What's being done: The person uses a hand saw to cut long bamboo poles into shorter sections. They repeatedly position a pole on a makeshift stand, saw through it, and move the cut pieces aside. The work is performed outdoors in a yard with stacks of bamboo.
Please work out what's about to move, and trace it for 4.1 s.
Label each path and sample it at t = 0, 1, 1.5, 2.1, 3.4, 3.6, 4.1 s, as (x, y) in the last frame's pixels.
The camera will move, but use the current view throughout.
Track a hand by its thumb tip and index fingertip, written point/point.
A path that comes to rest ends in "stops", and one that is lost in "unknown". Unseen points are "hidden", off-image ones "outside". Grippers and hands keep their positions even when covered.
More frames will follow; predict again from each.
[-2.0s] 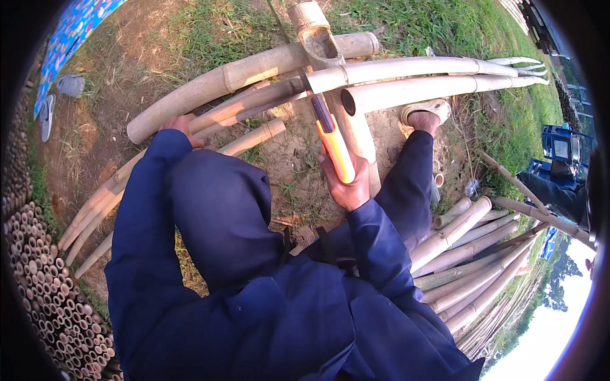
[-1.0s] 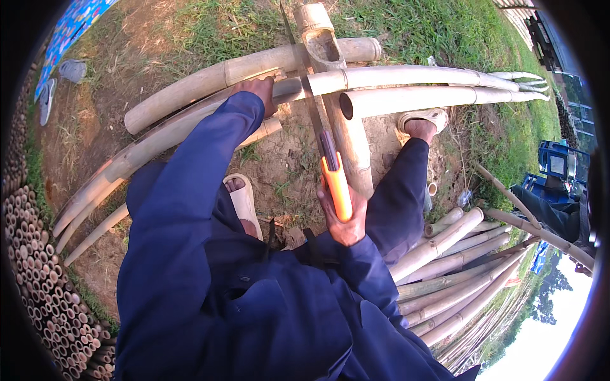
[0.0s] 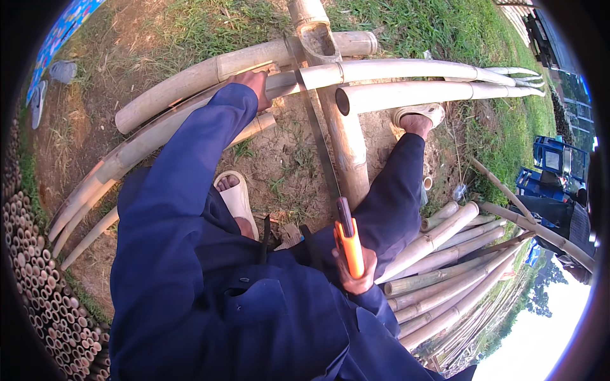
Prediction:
hand saw with orange handle: (343, 210) (352, 221) (343, 185) (328, 131) (332, 160) (346, 214) (349, 219)
right hand: (334, 243)/(337, 234) (340, 251)/(343, 237) (334, 220)/(337, 220) (321, 177)/(327, 182) (326, 218)/(331, 216) (338, 251)/(341, 236) (342, 256)/(344, 241)

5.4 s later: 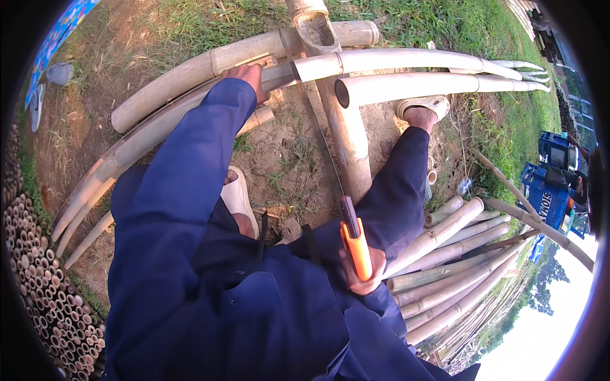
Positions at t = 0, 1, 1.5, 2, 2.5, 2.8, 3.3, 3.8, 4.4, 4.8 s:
hand saw with orange handle: (348, 211) (325, 128) (320, 120) (324, 142) (320, 131) (334, 180) (323, 157) (340, 178) (315, 121) (302, 89)
long pale bamboo pole: (311, 69) (320, 67) (319, 67) (316, 65) (315, 68) (310, 67) (304, 50) stops
left hand: (263, 100)/(257, 77) (270, 90)/(264, 69) (267, 89)/(262, 66) (266, 95)/(260, 74) (266, 93)/(259, 70) (262, 95)/(255, 76) (254, 75)/(248, 55) (254, 80)/(248, 60) (252, 77)/(246, 55) (255, 77)/(249, 52)
right hand: (342, 249)/(344, 231) (320, 178)/(326, 181) (310, 166)/(317, 164) (318, 184)/(325, 186) (310, 175)/(321, 172) (329, 213)/(331, 209) (316, 206)/(323, 199) (336, 224)/(340, 218) (309, 169)/(315, 169) (301, 132)/(311, 136)

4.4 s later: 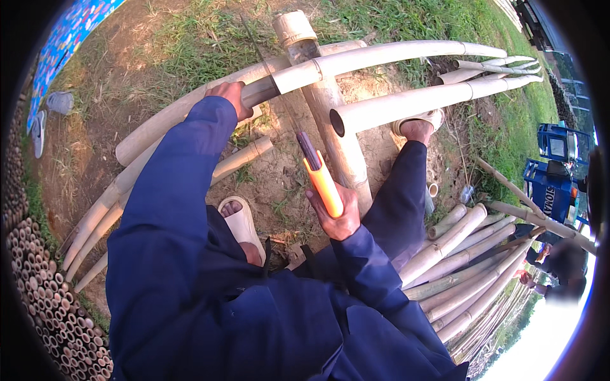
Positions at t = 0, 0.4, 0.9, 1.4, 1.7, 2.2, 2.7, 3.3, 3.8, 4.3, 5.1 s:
hand saw with orange handle: (309, 151) (293, 123) (311, 163) (329, 199) (305, 137) (306, 168) (309, 219) (304, 187) (309, 144) (281, 126) (290, 179)
long pale bamboo pole: (292, 78) (290, 80) (296, 91) (297, 90) (301, 88) (286, 83) (271, 81) (276, 86) (300, 86) (283, 89) (271, 95)
left hand: (245, 111)/(237, 90) (248, 111)/(240, 86) (253, 130)/(245, 106) (254, 121)/(243, 100) (256, 119)/(246, 98) (238, 125)/(226, 95) (216, 125)/(205, 94) (226, 128)/(219, 96) (247, 124)/(236, 97) (230, 129)/(224, 108) (224, 136)/(216, 107)
right hand: (308, 199)/(314, 198) (297, 165)/(306, 167) (314, 205)/(319, 203) (330, 240)/(332, 233) (306, 181)/(312, 182) (308, 220)/(315, 212) (311, 263)/(313, 250) (308, 231)/(312, 228) (309, 189)/(316, 192) (286, 174)/(292, 169) (295, 223)/(301, 221)

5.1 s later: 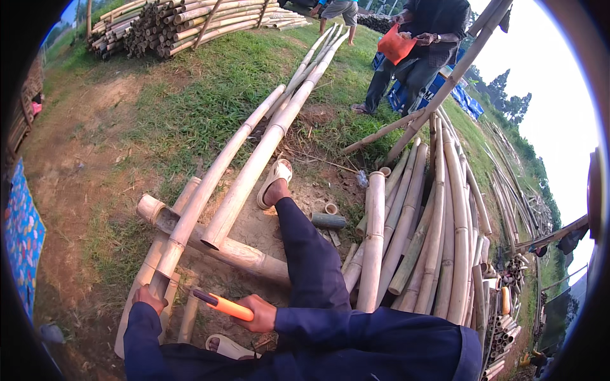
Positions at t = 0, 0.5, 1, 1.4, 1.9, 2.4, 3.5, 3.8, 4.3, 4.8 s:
hand saw with orange handle: (207, 298) (186, 283) (190, 282) (191, 281) (193, 278) (191, 275) (169, 272) (170, 273) (171, 273) (252, 308)
long pale bamboo pole: (171, 259) (170, 257) (170, 254) (167, 254) (178, 248) (182, 250) (171, 254) (170, 253) (167, 253) (177, 253)
left hand: (165, 303)/(149, 289) (164, 301)/(154, 288) (162, 297)/(154, 287) (160, 297)/(155, 286) (173, 291)/(154, 278) (175, 295)/(161, 284) (168, 287)/(156, 280) (170, 283)/(157, 279) (164, 284)/(154, 278) (173, 294)/(152, 277)
right hand: (233, 320)/(238, 316) (210, 304)/(216, 302) (215, 305)/(216, 299) (216, 306)/(217, 302) (217, 304)/(220, 300) (214, 298)/(222, 295) (192, 298)/(186, 291) (192, 300)/(187, 293) (189, 300)/(187, 290) (278, 329)/(274, 323)

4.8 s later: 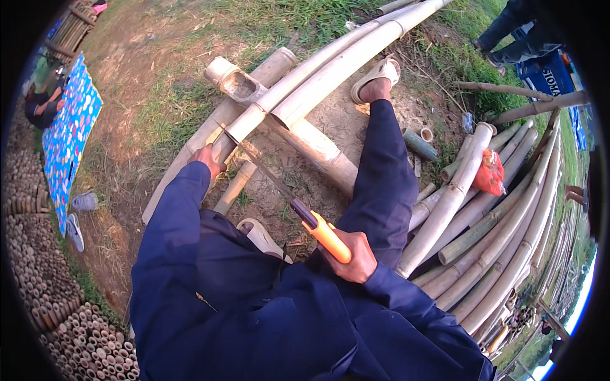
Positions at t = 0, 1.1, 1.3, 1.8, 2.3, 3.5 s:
hand saw with orange handle: (303, 211) (301, 186) (260, 153) (260, 153) (271, 156) (434, 198)
long pale bamboo pole: (244, 124) (257, 120) (254, 121) (252, 122) (253, 117) (256, 117)
left hand: (224, 168)/(208, 145) (236, 163)/(222, 148) (233, 165)/(218, 148) (232, 166)/(217, 150) (231, 161)/(217, 146) (253, 119)/(233, 110)
right hand: (320, 247)/(319, 238) (316, 216)/(315, 209) (282, 187)/(288, 185) (279, 183)/(285, 179) (289, 191)/(293, 186) (425, 229)/(431, 222)

